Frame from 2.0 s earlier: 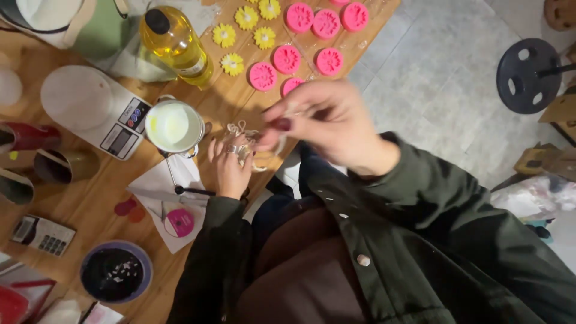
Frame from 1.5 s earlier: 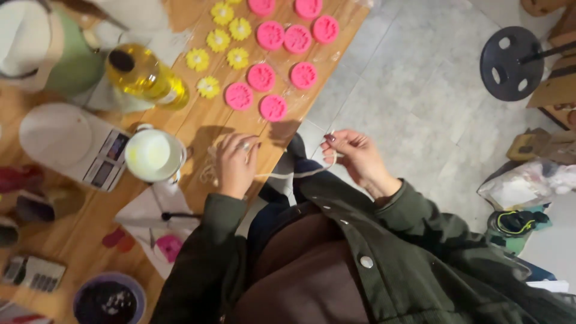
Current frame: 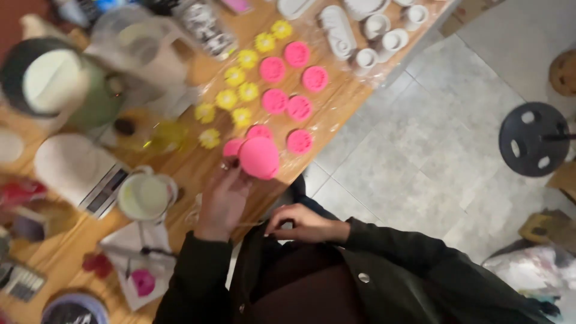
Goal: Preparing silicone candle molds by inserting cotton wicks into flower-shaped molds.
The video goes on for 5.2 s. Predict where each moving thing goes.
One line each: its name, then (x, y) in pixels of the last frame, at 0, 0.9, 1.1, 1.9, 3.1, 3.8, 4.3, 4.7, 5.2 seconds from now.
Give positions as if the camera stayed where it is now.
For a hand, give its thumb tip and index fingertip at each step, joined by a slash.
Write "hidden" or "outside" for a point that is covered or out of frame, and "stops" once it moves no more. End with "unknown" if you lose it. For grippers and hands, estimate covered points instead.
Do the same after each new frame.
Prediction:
pink silicone flower mold: (259, 157) (134, 310) (157, 299) (149, 309) (165, 314) outside outside (151, 322) outside
white cotton wick string: (200, 212) (159, 250) (176, 231) (157, 256) (142, 278) (127, 286) (109, 304) (129, 283) (128, 289)
thin metal needle: hidden hidden hidden hidden (231, 282) (205, 312) outside (206, 296) (224, 314)
left hand: (237, 166)/(239, 153) (165, 299)/(161, 282) (166, 297)/(162, 284) (166, 300)/(154, 292) (200, 299)/(188, 264) (194, 306)/(175, 274) outside/(147, 303) (197, 302)/(174, 270) (190, 310)/(178, 269)
right hand: (274, 236)/(269, 234) (158, 308)/(154, 306) (187, 278)/(185, 279) (224, 196)/(224, 194) (224, 285)/(221, 285) (212, 311)/(211, 308) outside (210, 302)/(212, 301) (229, 303)/(233, 308)

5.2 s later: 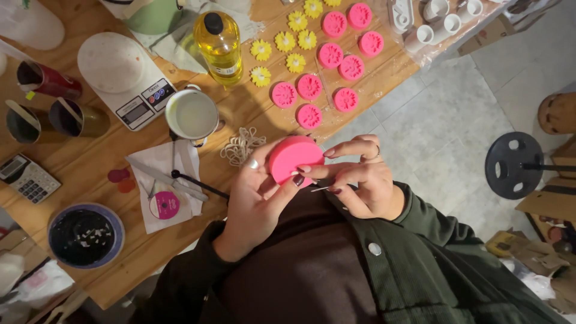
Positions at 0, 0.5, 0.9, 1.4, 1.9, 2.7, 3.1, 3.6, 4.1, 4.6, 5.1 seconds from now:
pink silicone flower mold: (296, 161) (300, 171) (300, 177) (286, 172) (289, 170) (292, 172) (292, 170) (290, 172) (288, 172) (283, 173) (289, 176)
thin metal needle: (328, 188) (346, 165) (346, 167) (339, 177) (319, 180) (326, 174) (327, 171) (323, 171) (321, 173) (331, 177) (322, 150)
left hand: (298, 177)/(291, 140) (298, 187)/(296, 148) (300, 193)/(290, 154) (296, 184)/(283, 152) (295, 184)/(283, 150) (298, 187)/(288, 155) (299, 186)/(289, 151) (295, 188)/(290, 155) (294, 184)/(291, 158) (287, 183)/(281, 160) (291, 184)/(285, 164)
right hand: (334, 180)/(341, 182) (352, 168)/(355, 166) (348, 170)/(351, 167) (339, 176)/(343, 174) (319, 181)/(324, 174) (320, 175)/(324, 168) (320, 174)/(324, 168) (319, 175)/(320, 168) (312, 171)/(314, 167) (325, 173)/(329, 172) (330, 161)/(331, 158)

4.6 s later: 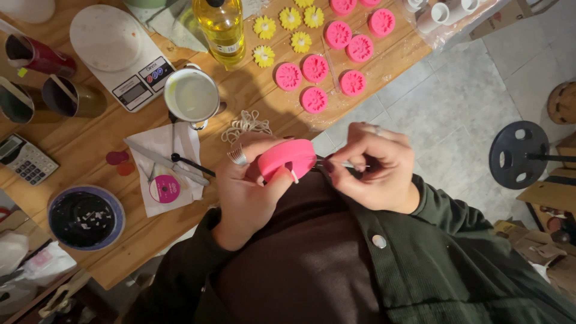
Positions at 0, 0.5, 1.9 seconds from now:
pink silicone flower mold: (287, 160) (293, 163) (313, 228)
thin metal needle: (337, 166) (329, 137) (332, 219)
left hand: (291, 171)/(285, 147) (294, 171)/(289, 151) (291, 238)/(299, 237)
right hand: (331, 162)/(336, 161) (337, 149)/(339, 146) (336, 209)/(338, 208)

